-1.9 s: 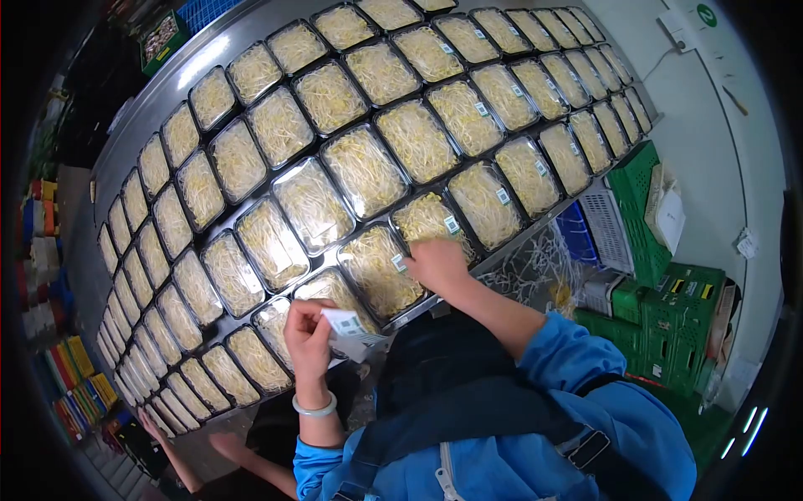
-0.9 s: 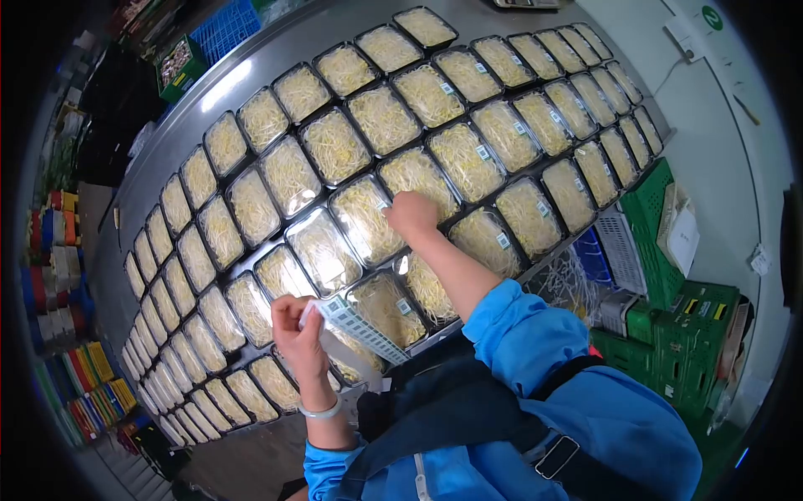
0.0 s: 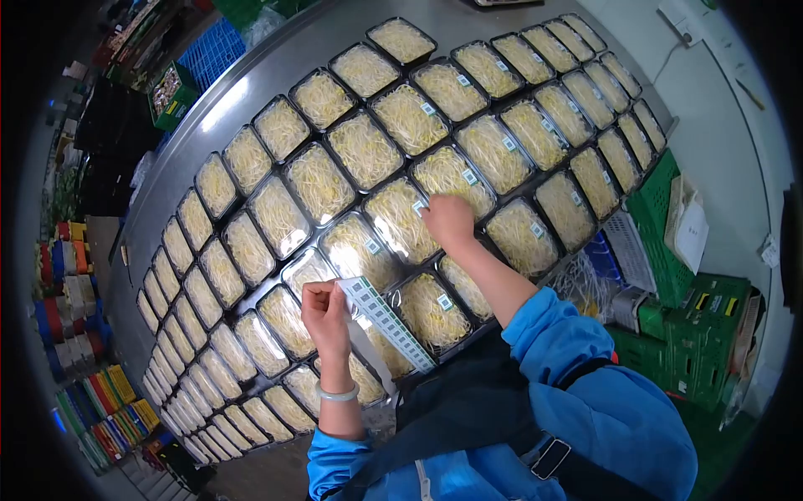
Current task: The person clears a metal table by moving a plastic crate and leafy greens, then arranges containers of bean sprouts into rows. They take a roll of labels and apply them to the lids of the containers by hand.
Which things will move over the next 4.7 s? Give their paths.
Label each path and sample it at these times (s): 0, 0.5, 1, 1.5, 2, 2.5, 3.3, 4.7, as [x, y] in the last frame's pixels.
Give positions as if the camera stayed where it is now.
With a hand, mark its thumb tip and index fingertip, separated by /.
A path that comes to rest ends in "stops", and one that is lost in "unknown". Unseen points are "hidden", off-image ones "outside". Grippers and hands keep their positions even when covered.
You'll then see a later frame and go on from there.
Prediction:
strip of green-and-white labels: [384, 321] [399, 303] [313, 265] [358, 226] [373, 231] [364, 239] [358, 252] [336, 279]
left hand: [336, 285]/[334, 289] [360, 263]/[357, 269] [253, 224]/[256, 225] [317, 178]/[313, 178] [337, 177]/[333, 182] [329, 190]/[326, 192] [324, 202]/[323, 208] [299, 245]/[297, 245]
right hand: [422, 211]/[434, 209] [380, 244]/[381, 236] [414, 24]/[417, 29] [406, 28]/[415, 30] [358, 89]/[362, 92] [380, 60]/[388, 57] [335, 86]/[341, 88] [275, 132]/[281, 135]

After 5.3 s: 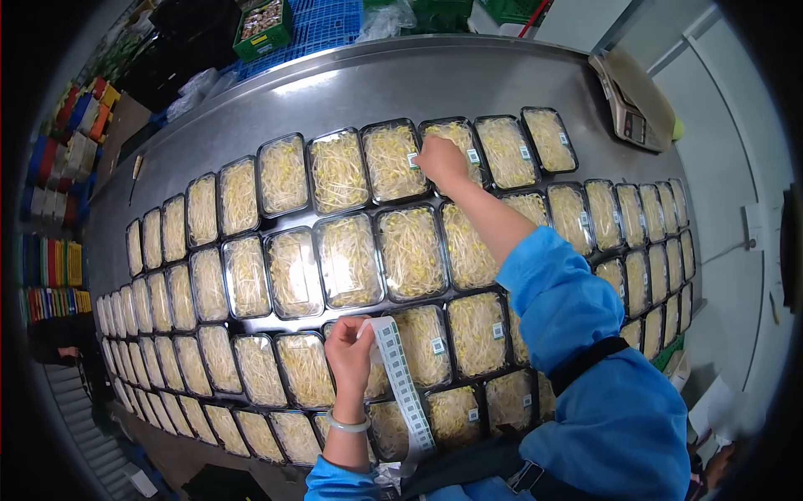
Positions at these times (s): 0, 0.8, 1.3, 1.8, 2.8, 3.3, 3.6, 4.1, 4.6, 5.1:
strip of green-and-white labels: [401, 381] [437, 398] [436, 415] [433, 419] [410, 429] [407, 426] [404, 427] [325, 446] [326, 458] [337, 472]
left hand: [370, 326]/[368, 325] [405, 353]/[402, 351] [408, 371]/[405, 371] [408, 373]/[407, 371] [373, 389]/[370, 396] [373, 388]/[370, 379] [368, 390]/[365, 390] [278, 408]/[274, 409] [291, 413]/[292, 409] [312, 453]/[308, 449]
right hand: [418, 159]/[427, 155] [457, 304]/[457, 299] [492, 241]/[498, 243] [437, 375]/[439, 363] [434, 248]/[436, 249] [393, 333]/[392, 317] [391, 373]/[391, 367] [371, 260]/[377, 262] [299, 428]/[305, 416] [379, 368]/[381, 372]

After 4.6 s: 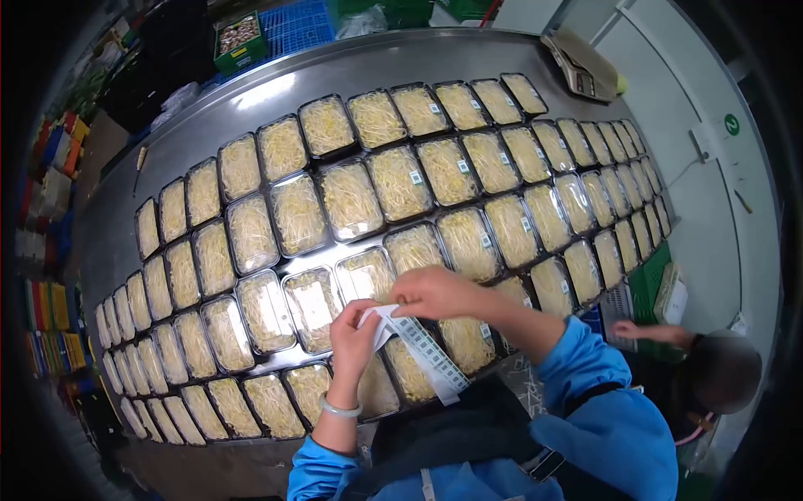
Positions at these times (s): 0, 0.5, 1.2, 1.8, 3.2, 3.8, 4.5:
strip of green-and-white labels: [425, 349] [437, 369] [445, 421] outside [324, 447] [306, 448] [297, 457]
left hand: [377, 313]/[377, 308] [406, 355]/[401, 351] [415, 420]/[409, 420] outside [308, 439]/[306, 436] [294, 437]/[291, 434] [289, 449]/[286, 448]
right hand: [397, 311]/[400, 300] [444, 260]/[446, 267] [427, 370]/[426, 364] [454, 390]/[453, 396] [328, 434]/[334, 430] [367, 392]/[373, 389] [337, 399]/[341, 401]

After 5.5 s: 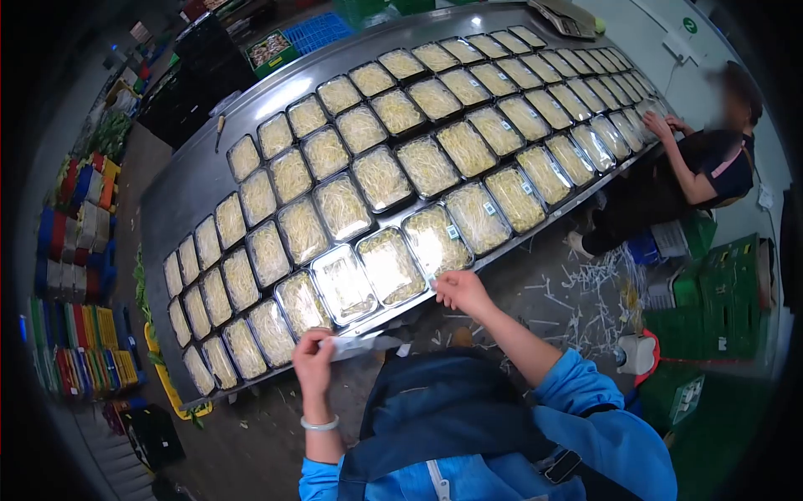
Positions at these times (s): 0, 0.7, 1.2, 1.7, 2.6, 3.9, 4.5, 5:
strip of green-and-white labels: [351, 346] [302, 331] [303, 334] [301, 333] [279, 340] [230, 386] [221, 388] [213, 382]
left hand: [334, 338]/[331, 340] [293, 322]/[293, 314] [296, 322]/[294, 322] [293, 326]/[292, 319] [270, 332]/[267, 333] [225, 379]/[221, 379] [217, 381]/[216, 379] [210, 378]/[210, 374]
right hand: [431, 285]/[433, 293] [402, 258]/[420, 260] [350, 282]/[356, 291] [345, 278]/[365, 278] [311, 301]/[323, 301] [283, 330]/[293, 331] [246, 348]/[249, 351] [211, 371]/[216, 367]

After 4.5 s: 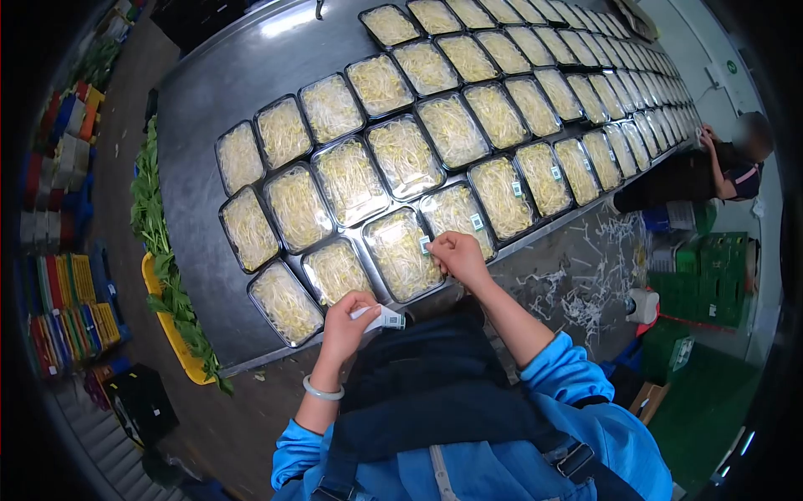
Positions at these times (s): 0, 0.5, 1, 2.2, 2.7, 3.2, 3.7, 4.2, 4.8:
strip of green-and-white labels: [389, 319] [370, 312] [326, 345] [281, 361] [271, 337] [266, 318] [284, 303] [290, 289] [308, 281]
left hand: [379, 309]/[375, 306] [362, 308]/[360, 300] [314, 337]/[311, 337] [270, 357]/[267, 359] [260, 324]/[258, 322] [245, 301]/[242, 300] [263, 280]/[261, 278] [269, 257]/[267, 256] [297, 244]/[296, 245]
right hand: [430, 249]/[432, 253] [385, 291]/[389, 283] [356, 273]/[360, 281] [296, 294]/[304, 297] [269, 321]/[273, 309] [266, 220]/[271, 222] [270, 266]/[274, 259] [316, 195]/[324, 197] [357, 172]/[363, 183]

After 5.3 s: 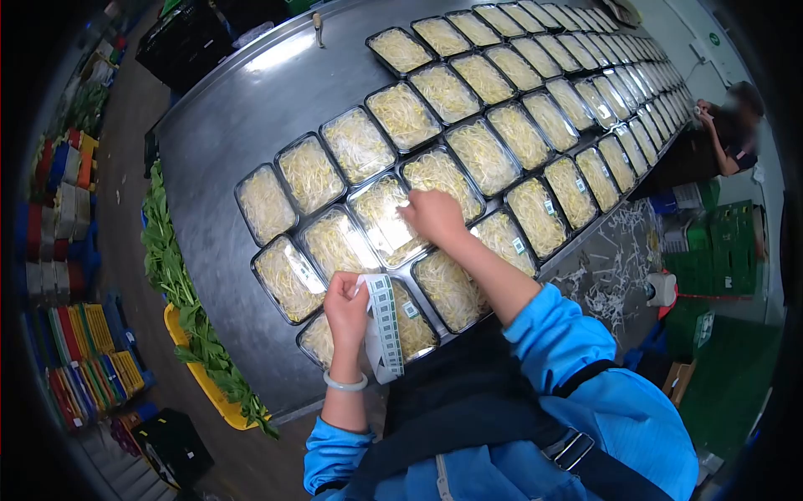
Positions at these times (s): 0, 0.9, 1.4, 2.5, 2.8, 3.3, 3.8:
strip of green-and-white labels: [385, 322] [463, 275] [467, 265] [510, 223] [520, 210] [530, 195] [549, 189]
left hand: [365, 282]/[362, 277] [437, 238]/[434, 238] [435, 230]/[432, 229] [479, 184]/[478, 182] [485, 170]/[483, 169] [498, 155]/[496, 150] [522, 144]/[520, 142]
right hand: [399, 218]/[409, 213] [458, 230]/[453, 222] [462, 173]/[460, 179] [498, 146]/[496, 154] [501, 144]/[499, 154] [513, 140]/[512, 142] [535, 127]/[536, 133]

